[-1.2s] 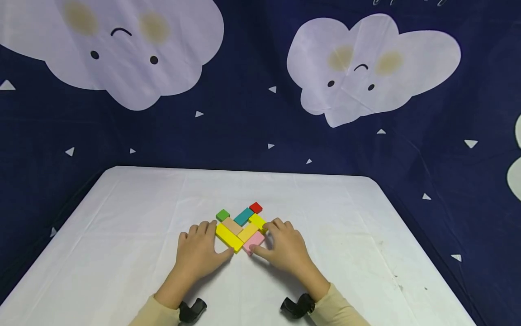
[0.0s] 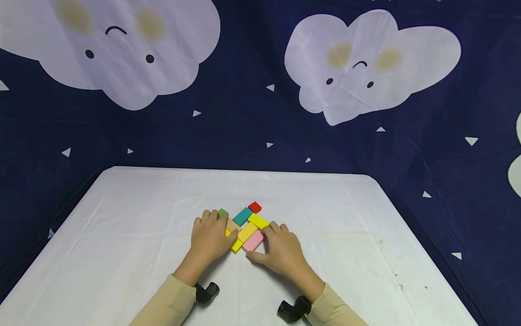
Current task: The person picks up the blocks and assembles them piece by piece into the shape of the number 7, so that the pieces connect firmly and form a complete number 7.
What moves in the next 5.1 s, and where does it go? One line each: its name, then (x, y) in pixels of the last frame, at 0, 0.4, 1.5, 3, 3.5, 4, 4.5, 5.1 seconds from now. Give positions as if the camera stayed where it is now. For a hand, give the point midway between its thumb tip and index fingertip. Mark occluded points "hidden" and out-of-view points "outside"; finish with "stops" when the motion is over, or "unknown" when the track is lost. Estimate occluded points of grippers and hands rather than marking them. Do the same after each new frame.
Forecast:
pink block: (253, 241) (254, 240) (256, 242) (259, 243) (259, 254) (258, 274) (260, 281) (260, 282)
natural wood block: (232, 226) (232, 226) (231, 225) (202, 226) (192, 233) stops
left hand: (232, 223) (234, 224) (233, 222) (204, 227) (193, 233) stops
right hand: (255, 245) (256, 244) (257, 245) (258, 246) (258, 258) (257, 278) (259, 287) (259, 287)

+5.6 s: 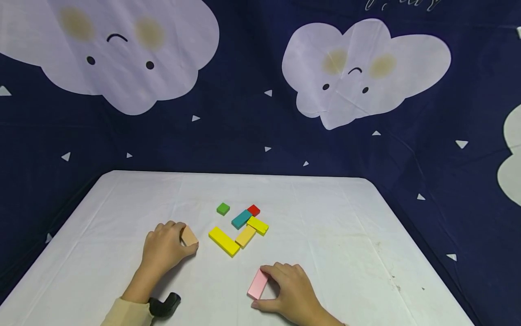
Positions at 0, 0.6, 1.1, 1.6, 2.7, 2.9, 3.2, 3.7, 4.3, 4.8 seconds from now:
natural wood block: (189, 236) (188, 236) (192, 232) (223, 232) (271, 248) (272, 250) (272, 252) (273, 258) (272, 261) (272, 263)
left hand: (190, 237) (190, 237) (195, 234) (227, 233) (274, 250) (274, 252) (274, 254) (275, 260) stops

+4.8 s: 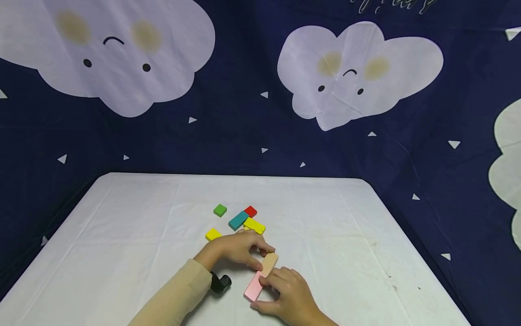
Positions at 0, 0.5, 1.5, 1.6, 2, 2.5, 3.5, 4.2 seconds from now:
left hand: (269, 261) (269, 261) (268, 261) (268, 261) (267, 261) (264, 246) (232, 224) (240, 242)
right hand: (255, 296) (255, 295) (258, 292) (258, 292) (258, 292) (261, 282) (260, 284) unknown

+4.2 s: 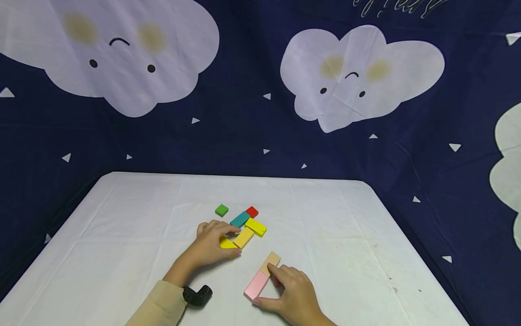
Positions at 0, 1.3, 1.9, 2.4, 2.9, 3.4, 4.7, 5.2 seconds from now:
orange-yellow block: (243, 238) (246, 239) (247, 240) (249, 235) (269, 231) (277, 237) (277, 241) (279, 243)
left hand: (242, 242) (250, 242) (251, 242) (254, 237) (273, 233) (281, 239) (275, 241) (277, 243)

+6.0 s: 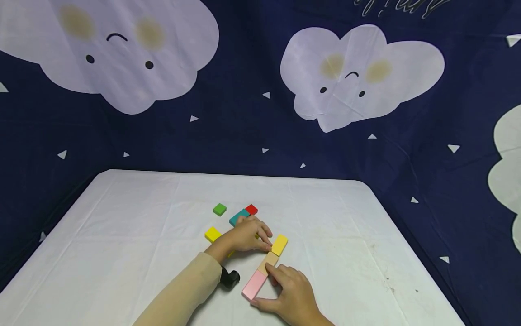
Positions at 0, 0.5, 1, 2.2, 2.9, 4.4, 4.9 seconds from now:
long yellow block: (213, 235) (213, 235) (213, 235) (213, 235) (213, 235) (213, 235) (213, 246)
short yellow block: (257, 232) (257, 232) (257, 232) (246, 228) (246, 228) (245, 234) (245, 234)
left hand: (271, 250) (271, 249) (260, 237) (246, 224) (248, 225) (228, 232) (220, 242)
right hand: (259, 285) (260, 283) (267, 268) stops

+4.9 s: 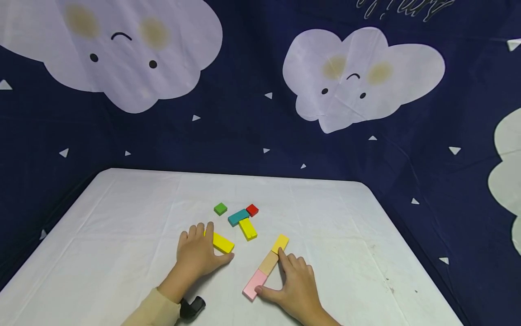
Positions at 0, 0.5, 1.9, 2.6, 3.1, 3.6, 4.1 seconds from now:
long yellow block: (221, 243) (220, 241) (268, 215) (276, 215) (277, 215) (284, 218) (288, 222)
left hand: (221, 241) (218, 245) (268, 218) (280, 217) (281, 219) (286, 227) (288, 228)

